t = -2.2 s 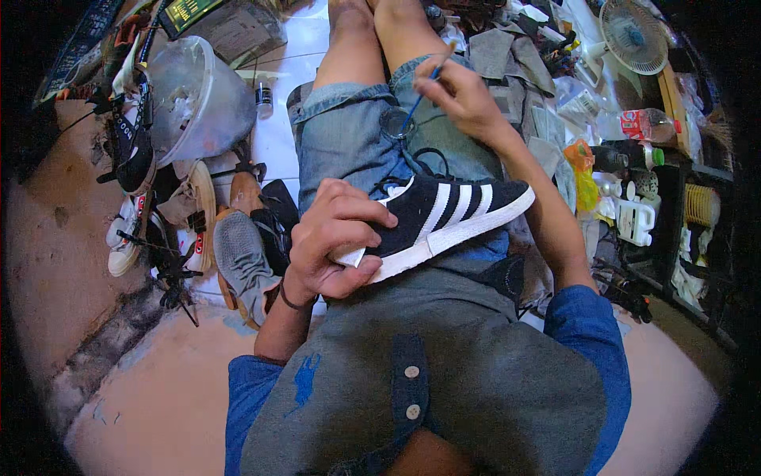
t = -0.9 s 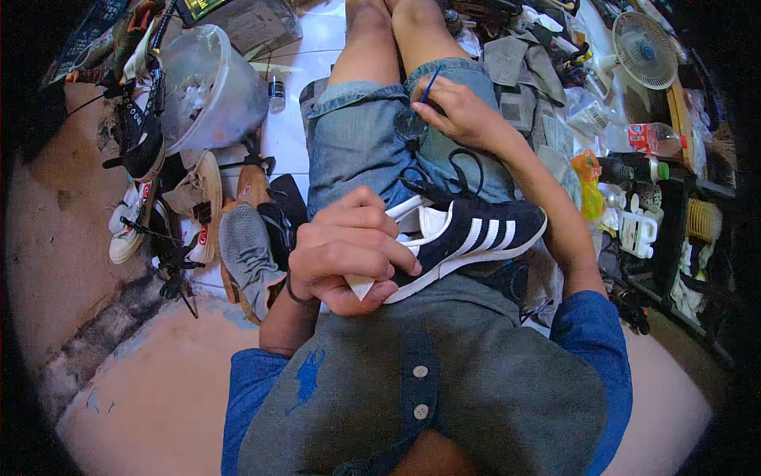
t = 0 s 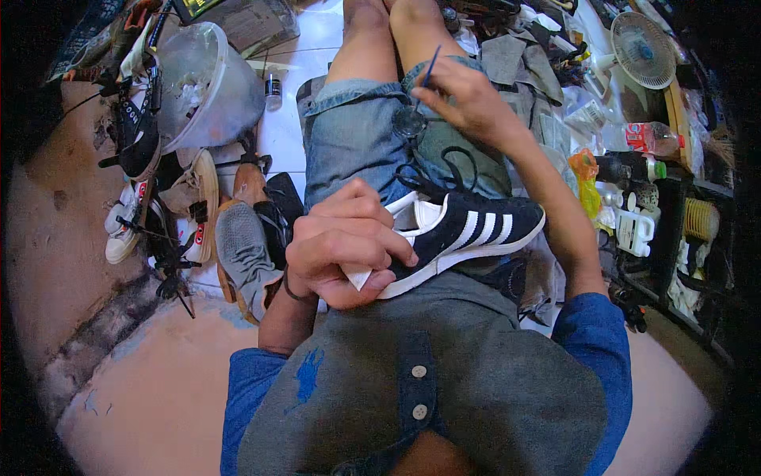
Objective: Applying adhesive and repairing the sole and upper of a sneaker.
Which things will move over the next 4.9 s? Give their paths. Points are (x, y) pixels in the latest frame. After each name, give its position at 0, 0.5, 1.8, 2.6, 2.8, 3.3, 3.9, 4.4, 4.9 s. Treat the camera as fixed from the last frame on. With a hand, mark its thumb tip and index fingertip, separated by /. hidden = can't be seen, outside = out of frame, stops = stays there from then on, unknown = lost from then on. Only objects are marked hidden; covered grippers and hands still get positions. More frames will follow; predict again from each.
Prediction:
black sneaker with white stripes: (449, 236) (450, 229) (424, 167) (403, 122) (396, 115) (400, 117) (391, 116) (391, 110) (392, 108)
blue-handled paintbrush: (426, 79) (426, 82) (562, 128) (550, 228) (556, 259) (563, 260) (539, 259) (560, 275) (568, 285)
left hand: (395, 269)/(384, 264) (389, 248)/(382, 237) (403, 216)/(382, 173) (417, 195)/(360, 199) (410, 186)/(347, 191) (411, 185)/(349, 184) (404, 170)/(347, 165) (395, 162)/(339, 157) (398, 158)/(342, 150)
right hand: (417, 101)/(425, 91) (417, 92)/(435, 87) (571, 121)/(561, 113) (526, 232)/(541, 216) (527, 266)/(542, 238) (517, 247)/(546, 240) (503, 247)/(520, 232) (510, 270)/(537, 245) (517, 282)/(540, 257)

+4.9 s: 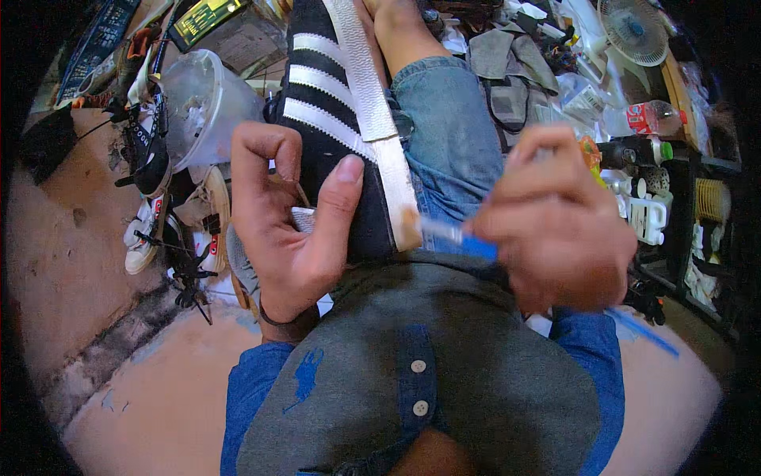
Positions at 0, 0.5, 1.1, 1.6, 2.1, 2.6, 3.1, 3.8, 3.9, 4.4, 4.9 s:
black sneaker with white stripes: (341, 117) (332, 111) (314, 107) (319, 104) (312, 103) (317, 103) (312, 104) (330, 103) (329, 102) (420, 138) (441, 188)
blue-handled paintbrush: (535, 271) (567, 177) (529, 215) (506, 202) (503, 286) (528, 202) (527, 296) (528, 305) (530, 259) (534, 214) (499, 78)
left hand: (353, 161)/(301, 160) (338, 146)/(285, 145) (322, 133)/(261, 131) (332, 147)/(269, 145) (331, 148)/(271, 149) (330, 156)/(268, 157) (320, 149)/(264, 152) (339, 144)/(285, 137) (339, 144)/(284, 137) (410, 181)/(382, 155) (405, 190)/(405, 170)
right hand: (477, 270)/(503, 243) (556, 212)/(541, 161) (530, 272)/(521, 205) (482, 243)/(494, 189) (454, 301)/(470, 258) (469, 231)/(480, 175) (472, 287)/(485, 247) (478, 306)/(503, 270) (475, 281)/(503, 242) (545, 232)/(547, 190) (484, 74)/(480, 80)

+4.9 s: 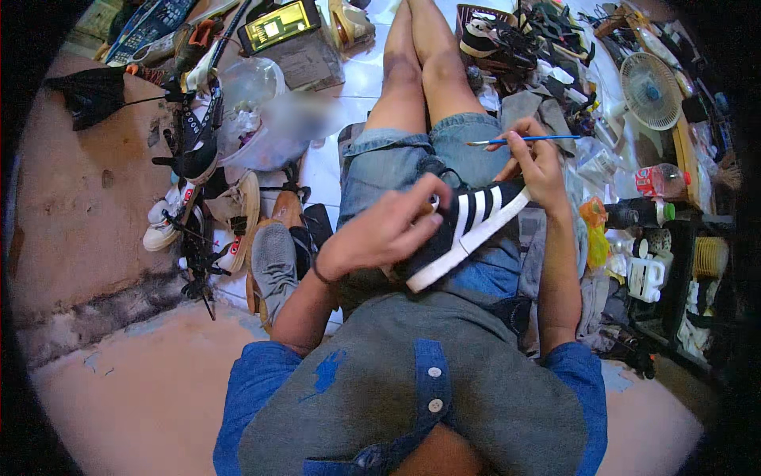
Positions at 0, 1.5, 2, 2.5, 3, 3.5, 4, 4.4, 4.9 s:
black sneaker with white stripes: (464, 228) (432, 185) (395, 200) (392, 224) (339, 218) (352, 209) (350, 208) (343, 209) (344, 211)
blue-handled paintbrush: (524, 139) (532, 167) (496, 183) (490, 198) (486, 94) (420, 43) (472, 58) (469, 145) (444, 153)
left hand: (434, 224)/(437, 208) (317, 160)/(332, 154) (299, 121)/(317, 119) (294, 126)/(318, 122) (300, 92)/(324, 89) (344, 70)/(375, 79) (350, 78)/(386, 91) (323, 80)/(368, 87) (326, 76)/(374, 87)
right hand: (513, 134)/(508, 139) (521, 149)/(515, 153) (484, 174)/(479, 175) (494, 190)/(484, 184) (467, 76)/(434, 71) (376, 32)/(372, 45) (441, 47)/(420, 47) (455, 143)/(456, 147) (436, 167)/(443, 156)

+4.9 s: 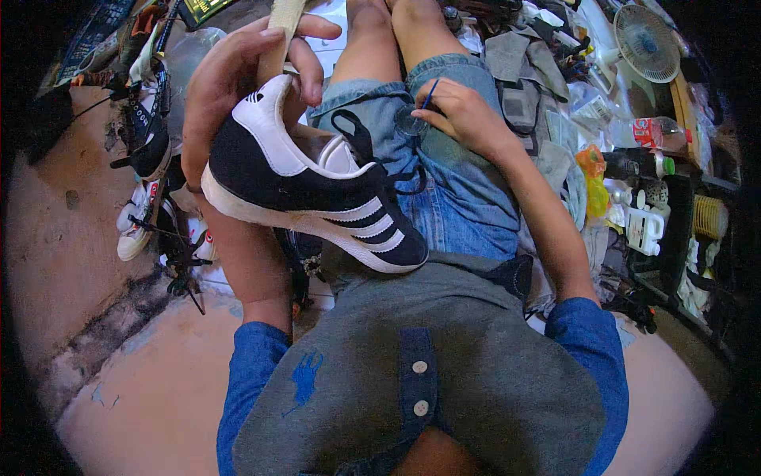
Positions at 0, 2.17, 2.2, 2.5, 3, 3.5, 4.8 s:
black sneaker with white stripes: (309, 188) (349, 169) (351, 168) (394, 157) (442, 166) (445, 169) (450, 185)
blue-handled paintbrush: (426, 101) (586, 88) (593, 90) (642, 90) (636, 96) (641, 107) (645, 96)
left hand: (264, 25)/(332, 29) outside/(398, 3) outside/(410, 3) outside/(474, 24) (550, 28)/(544, 56) (552, 31)/(548, 47) (557, 35)/(558, 50)
right hand: (417, 117)/(424, 104) (616, 70)/(594, 78) (627, 78)/(603, 83) (656, 108)/(652, 86) (635, 106)/(638, 84) (643, 110)/(647, 90) (658, 94)/(654, 76)

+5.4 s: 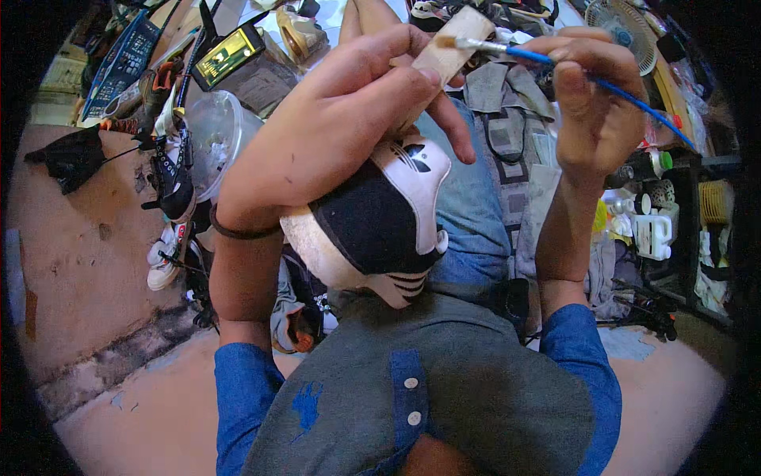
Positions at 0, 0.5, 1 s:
blue-handled paintbrush: (565, 67) (570, 62) (582, 69)

